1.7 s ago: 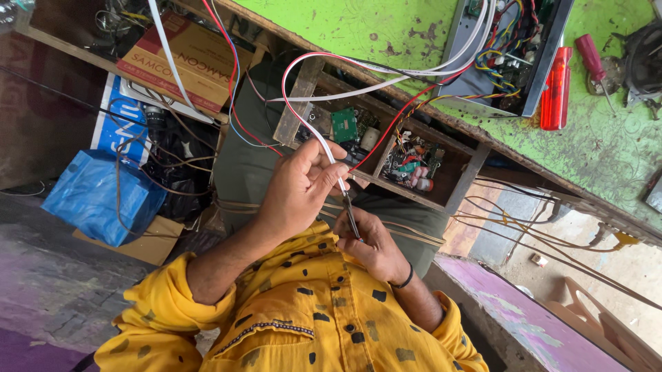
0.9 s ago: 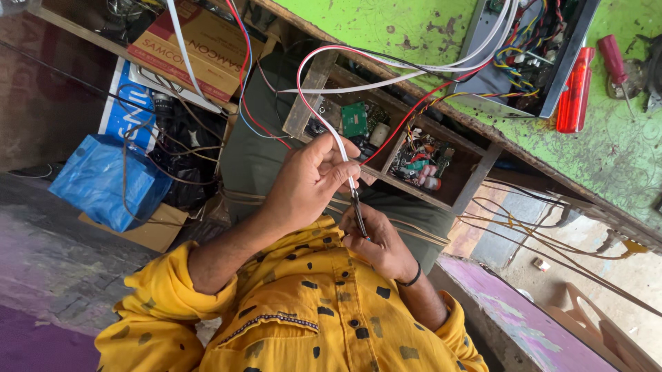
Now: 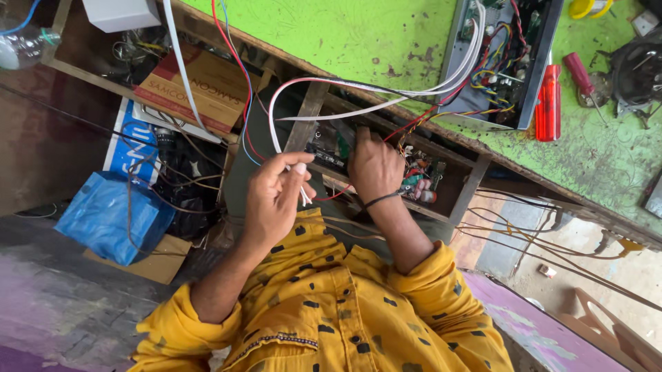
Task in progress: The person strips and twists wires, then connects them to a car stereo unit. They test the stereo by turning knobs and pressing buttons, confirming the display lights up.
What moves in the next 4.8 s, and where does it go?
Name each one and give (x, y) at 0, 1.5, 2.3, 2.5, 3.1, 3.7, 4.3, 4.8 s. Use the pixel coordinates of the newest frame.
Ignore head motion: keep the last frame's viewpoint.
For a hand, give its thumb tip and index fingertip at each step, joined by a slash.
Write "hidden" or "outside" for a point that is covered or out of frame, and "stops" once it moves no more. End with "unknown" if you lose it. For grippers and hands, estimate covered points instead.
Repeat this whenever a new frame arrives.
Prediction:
wire cutter with red and black handles: hidden (395, 181) (388, 207) (388, 207) (387, 210) (387, 211) (419, 188) (406, 189)
small green circuit board: (344, 138) (356, 160) (359, 184) (359, 184) (357, 187) (358, 188) (369, 191) (360, 192)
white ribbon cable with red edge: (321, 80) (327, 78) (323, 85) (323, 85) (321, 86) (320, 85) (344, 106) (340, 98)
left hand: (303, 166)/(311, 158) (341, 158)/(350, 142) (359, 184)/(353, 163) (359, 185)/(353, 164) (353, 180)/(346, 178) (354, 183)/(343, 182) (352, 223)/(352, 195) (352, 202)/(354, 179)
right hand: (356, 150)/(360, 141) (360, 187)/(388, 152) (391, 193)/(360, 195) (391, 193)/(360, 197) (389, 196)/(358, 197) (388, 194)/(358, 197) (389, 190)/(390, 176) (375, 193)/(375, 177)

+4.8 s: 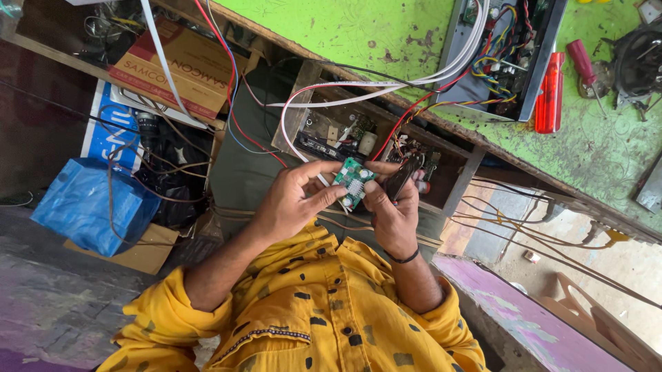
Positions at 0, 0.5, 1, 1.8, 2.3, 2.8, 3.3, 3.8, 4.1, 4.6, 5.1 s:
wire cutter with red and black handles: (400, 180) (398, 179) (403, 180) (385, 181) (399, 204) (364, 227) (364, 260) (430, 193) (386, 210) (362, 214) (356, 218)
small green circuit board: (353, 183) (352, 184) (348, 172) (349, 140) stops
white ribbon cable with red edge: (333, 84) (331, 84) (325, 83) (317, 69) (342, 81) (363, 92) (394, 109) (364, 109) (337, 112) (326, 110) (335, 114)
left hand: (345, 193)/(347, 170) (344, 194)/(346, 169) (338, 181)/(339, 150) (318, 153)/(315, 129) (348, 177)/(338, 144) (343, 168)/(346, 178) (333, 147)/(339, 158) (363, 177)/(373, 171) (364, 205)/(363, 193) (346, 206)/(340, 199) (348, 208)/(349, 192)
right hand: (368, 184)/(369, 167) (367, 186)/(368, 169) (364, 189)/(378, 156) (354, 184)/(357, 168) (371, 185)/(378, 184) (348, 179)/(355, 180) (350, 197)/(349, 204) (396, 190)/(395, 179) (379, 216)/(384, 184) (355, 224)/(358, 188) (353, 229)/(350, 211)

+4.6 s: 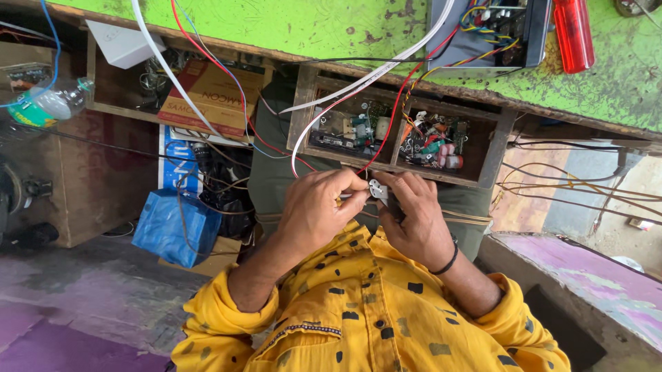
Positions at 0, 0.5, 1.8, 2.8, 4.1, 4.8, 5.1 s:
wire cutter with red and black handles: (388, 199) (385, 205) (382, 205) (409, 198) (490, 273) (411, 211) (390, 195)
white ribbon cable with red edge: (333, 105) (343, 106) (375, 104) (403, 103) (384, 107) stops
white ribbon cable with red edge: (374, 73) (374, 73) (374, 73) (374, 73) (299, 87) (338, 97) (344, 74)
left hand: (367, 194)/(360, 189) (367, 196)/(367, 180) (365, 195)/(362, 186) (343, 201)/(348, 199) (265, 123)/(272, 117) (360, 169)/(364, 161) (356, 164)/(367, 158)
right hand: (384, 211)/(378, 174) (384, 216)/(378, 199) (372, 209)/(372, 187) (398, 213)/(395, 210) (454, 268)/(466, 260) (387, 214)/(391, 199) (367, 202)/(369, 194)

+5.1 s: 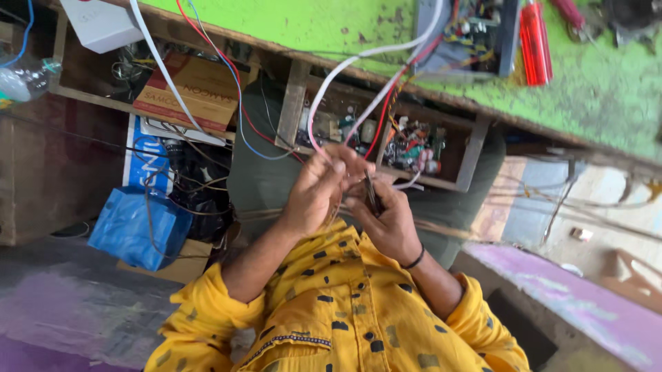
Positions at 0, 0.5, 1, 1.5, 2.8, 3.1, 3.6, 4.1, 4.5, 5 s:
wire cutter with red and black handles: (371, 194) (381, 181) (335, 124) (362, 154) (375, 254) (390, 201) (379, 197) (380, 194) (382, 195) (385, 197)
white ribbon cable with red edge: (333, 74) (342, 86) (306, 16) (308, 3) (317, 80) (294, 55) (345, 60) (352, 59) stops
left hand: (341, 162)/(351, 157) (305, 144)/(283, 120) (311, 148)/(320, 129) (247, 85)/(243, 73) (281, 230)/(282, 229) (358, 152)/(356, 142) (369, 154)/(366, 143) (371, 153)/(368, 148) (368, 152)/(367, 150) (371, 154)/(372, 161)
right hand: (348, 200)/(351, 193) (361, 181)/(363, 178) (316, 131)/(324, 124) (344, 160)/(347, 153) (363, 270)/(360, 243) (378, 211)/(388, 203) (365, 217)/(367, 202) (370, 217)/(363, 201) (373, 220)/(368, 207) (377, 225)/(372, 212)

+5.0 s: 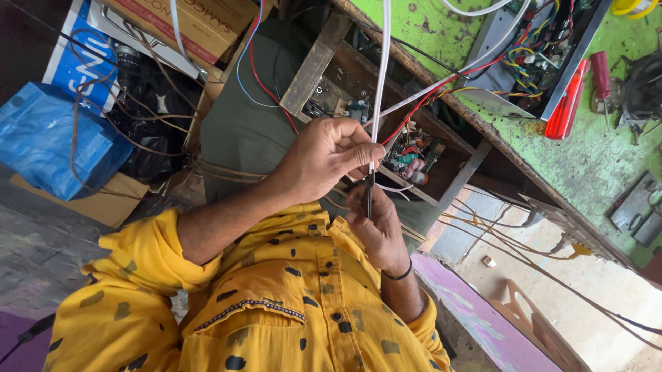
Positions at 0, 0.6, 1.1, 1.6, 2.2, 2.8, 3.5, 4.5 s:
wire cutter with red and black handles: (369, 194) (367, 195) (370, 197) (369, 196) (368, 200) (369, 204) (368, 205) (325, 249)
white ribbon cable with red edge: (386, 39) (391, 44) (371, 40) (372, 41) (355, 42) (368, 44) (336, 46) (286, 43)
left hand: (379, 150)/(375, 156) (379, 155)/(372, 161) (379, 154)/(374, 161) (379, 159)/(371, 166) (379, 161)/(371, 171) (378, 171)/(369, 177) (376, 168)/(371, 177) (323, 217)/(309, 234)
right hand: (353, 220)/(351, 205) (350, 216)/(347, 204) (352, 218)/(347, 199) (353, 218)/(349, 201) (351, 219)/(344, 205) (353, 222)/(347, 209) (353, 217)/(347, 212) (337, 219)/(346, 217)

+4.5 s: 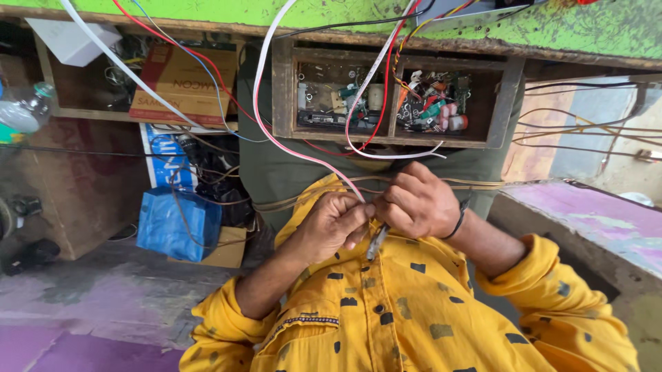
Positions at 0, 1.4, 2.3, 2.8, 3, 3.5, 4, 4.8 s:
wire cutter with red and black handles: (378, 240) (389, 228) (399, 195) (395, 203) (390, 202) (438, 182) (404, 204) (388, 206)
white ribbon cable with red edge: (259, 77) (283, 69) (271, 53) (273, 55) (280, 57) (287, 55) (269, 49) (278, 52)
left hand: (369, 209)/(364, 229) (337, 180)/(339, 183) (378, 190)/(380, 175) (373, 195)/(372, 181) (374, 194)/(372, 182) (355, 206)/(365, 180) (382, 198)/(382, 180) (370, 192)/(368, 185)
right hand: (381, 206)/(384, 202) (369, 229)/(372, 226) (394, 206)/(393, 168) (392, 212)/(400, 202) (387, 214)/(391, 201) (411, 203)/(411, 186) (394, 214)/(390, 184) (391, 225)/(388, 211)

